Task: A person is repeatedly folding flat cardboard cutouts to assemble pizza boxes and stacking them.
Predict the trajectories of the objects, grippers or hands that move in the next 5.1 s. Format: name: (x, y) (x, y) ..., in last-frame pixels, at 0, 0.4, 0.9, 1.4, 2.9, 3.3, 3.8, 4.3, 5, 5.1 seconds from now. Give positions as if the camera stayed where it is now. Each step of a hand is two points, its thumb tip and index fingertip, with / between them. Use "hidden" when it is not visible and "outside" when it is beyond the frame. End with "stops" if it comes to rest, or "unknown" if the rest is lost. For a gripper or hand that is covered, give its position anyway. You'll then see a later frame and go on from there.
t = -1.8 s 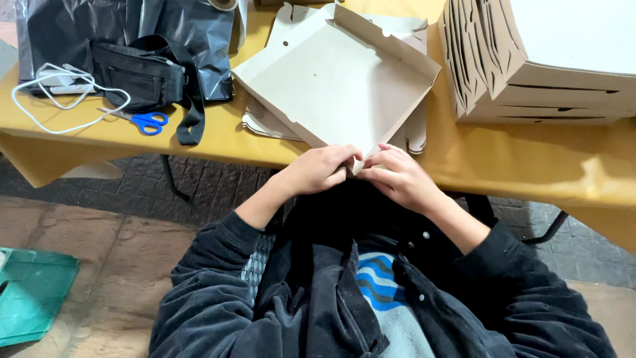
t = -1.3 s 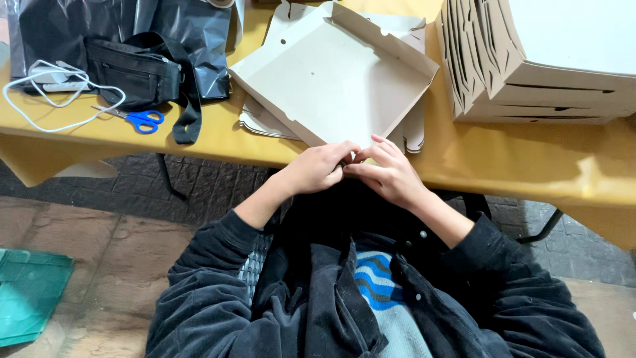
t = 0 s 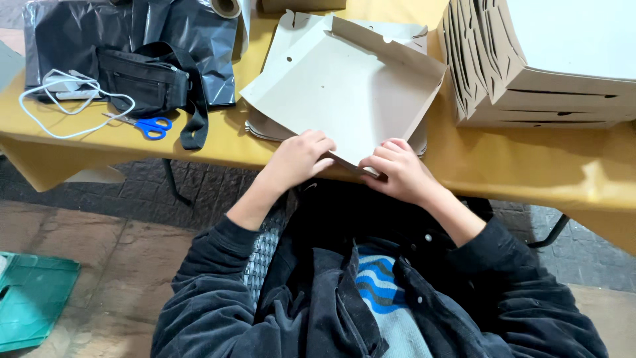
cardboard pizza box: (344, 93) (355, 92) (351, 100) (347, 99) (349, 94) (347, 92) (347, 92) (350, 95) (358, 99) (359, 100)
left hand: (331, 163)/(331, 151) (293, 152)/(294, 145) (310, 174)/(313, 175) (343, 183)/(358, 174) (333, 159)/(341, 152) (341, 161)/(341, 159) (332, 159)/(331, 155) (266, 140)/(275, 137) (314, 172)/(327, 175) (324, 175)/(337, 176)
right hand: (359, 175)/(363, 166) (417, 162)/(417, 154) (429, 140)/(428, 131) (380, 163)/(373, 154) (354, 180)/(349, 174) (357, 178)/(352, 171) (366, 175)/(359, 171) (388, 165)/(393, 160) (402, 153)/(395, 140) (384, 164)/(380, 149)

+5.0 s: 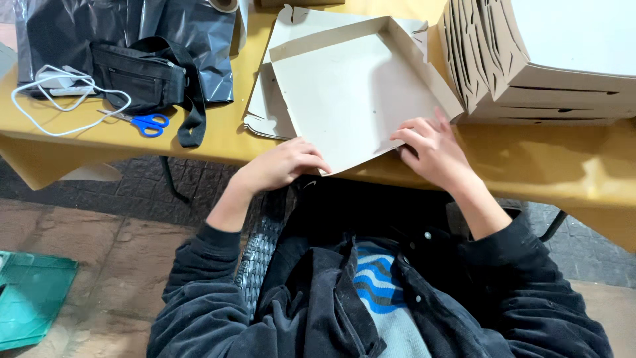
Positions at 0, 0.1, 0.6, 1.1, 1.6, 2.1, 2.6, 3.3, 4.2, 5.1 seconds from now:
cardboard pizza box: (358, 95) (359, 96) (360, 97) (361, 95) (352, 93) (340, 75) (373, 32) outside outside outside
left hand: (313, 169)/(326, 173) (324, 173)/(337, 173) (328, 179)/(357, 163) (337, 187)/(351, 152) (309, 170)/(313, 159) (300, 157)/(303, 154) (317, 161)/(325, 156) (541, 76)/(547, 77) (578, 57)/(584, 49) (551, 45)/outside
right hand: (402, 150)/(395, 137) (384, 162)/(380, 147) (341, 190)/(336, 187) (332, 171)/(332, 166) (370, 157)/(369, 138) (390, 132)/(391, 133) (450, 111)/(437, 112) outside outside outside

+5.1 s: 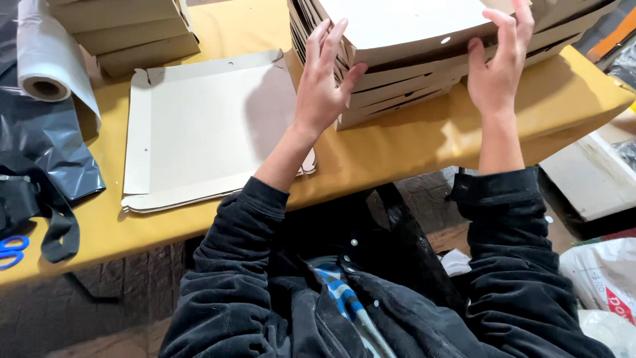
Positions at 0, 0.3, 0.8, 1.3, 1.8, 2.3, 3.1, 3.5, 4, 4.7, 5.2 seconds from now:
cardboard pizza box: (412, 15) (399, 42) stops
cardboard pizza box: (214, 129) (214, 129) (214, 132) (212, 133) (211, 133) (211, 130) (208, 141) (217, 139) (213, 149) (211, 140) (210, 139)
left hand: (363, 62)/(345, 22) (323, 91)/(308, 48) (268, 182)/(267, 166) (254, 190)/(251, 177) (260, 192)/(256, 173) (253, 171)/(251, 173) (261, 179)/(261, 175) (184, 228)/(186, 218) (218, 239)/(222, 238) (237, 213)/(251, 188) (228, 211)/(242, 180)
right hand: (479, 44)/(482, 18) (455, 57)/(460, 36) (323, 144)/(317, 136) (315, 160)/(309, 150) (312, 161)/(305, 152) (303, 156)/(306, 154) (299, 159)/(302, 148) (314, 144)/(315, 139) (310, 147)/(310, 130) (258, 219)/(248, 213) (243, 216)/(240, 212)

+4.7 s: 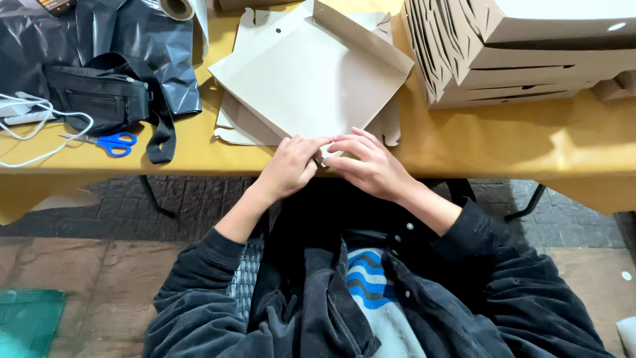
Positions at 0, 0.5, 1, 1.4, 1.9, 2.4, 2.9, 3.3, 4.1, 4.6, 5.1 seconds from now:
cardboard pizza box: (313, 82) (312, 80) (319, 84) (328, 91) (338, 91) (338, 99) (337, 98) (336, 98) (336, 97) (333, 93) (318, 107)
left hand: (313, 161)/(332, 140) (303, 157)/(326, 130) (284, 145)/(300, 138) (250, 142)/(254, 136) (275, 156)/(273, 154) (308, 182)/(320, 166) (300, 169)/(310, 155) (305, 171)/(307, 160) (301, 174)/(310, 153) (279, 160)/(294, 152) (241, 150)/(251, 146)
right hand: (335, 170)/(327, 162) (322, 163)/(319, 159) (324, 172)/(325, 152) (375, 171)/(369, 161) (414, 150)/(405, 144) (378, 154)/(365, 144) (310, 186)/(306, 178) (314, 187)/(307, 184) (307, 175)/(305, 172) (300, 188)/(299, 168) (339, 194)/(324, 175)

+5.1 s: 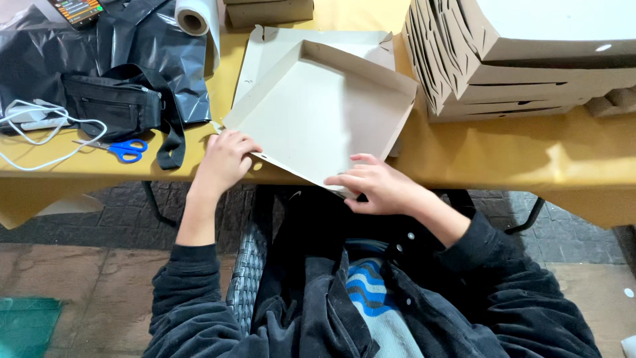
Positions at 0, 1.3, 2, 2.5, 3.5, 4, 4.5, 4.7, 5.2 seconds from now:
cardboard pizza box: (323, 117) (339, 108) (340, 104) (340, 103) (308, 64) (415, 18) (567, 9) (585, 8) (588, 19)
left hand: (247, 157)/(257, 154) (299, 186)/(315, 176) (302, 183)/(322, 161) (315, 192)/(321, 152) (294, 158)/(299, 159) (368, 95)/(385, 97) (506, 30)/(523, 19) (524, 24)/(544, 5) (523, 23)/(540, 6)
right hand: (342, 201)/(327, 182) (363, 167)/(361, 158) (310, 185)/(309, 178) (306, 175)/(310, 168) (390, 104)/(389, 107) (544, 23)/(540, 29) outside outside outside

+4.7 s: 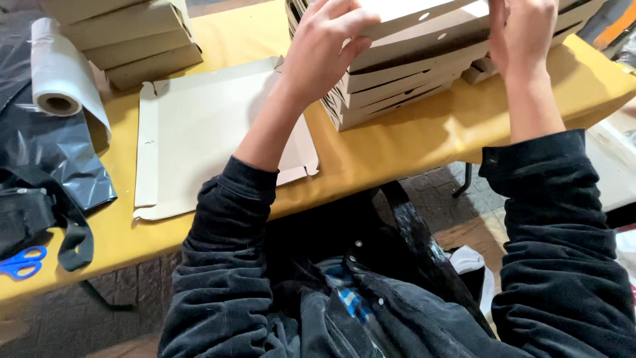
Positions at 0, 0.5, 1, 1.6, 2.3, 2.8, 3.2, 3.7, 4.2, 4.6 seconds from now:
cardboard pizza box: (417, 10) (426, 17) (419, 23) (394, 34) stops
cardboard pizza box: (219, 137) (219, 137) (219, 137) (219, 137) (217, 137) (209, 136) (206, 149) stops
left hand: (369, 39)/(377, 21) (371, 37)/(378, 19) (374, 64)/(365, 51) (289, 130)/(288, 111) (244, 200)/(243, 186) (238, 187)/(235, 186) (240, 188)/(237, 193) (238, 186)/(234, 190) stops
right hand: outside/(513, 14) outside/(515, 20) outside (402, 54)/(404, 41) (313, 163)/(311, 159) (312, 166)/(306, 158) (310, 165)/(302, 160) (300, 174)/(299, 168) (297, 163)/(298, 160) (300, 160)/(297, 154)

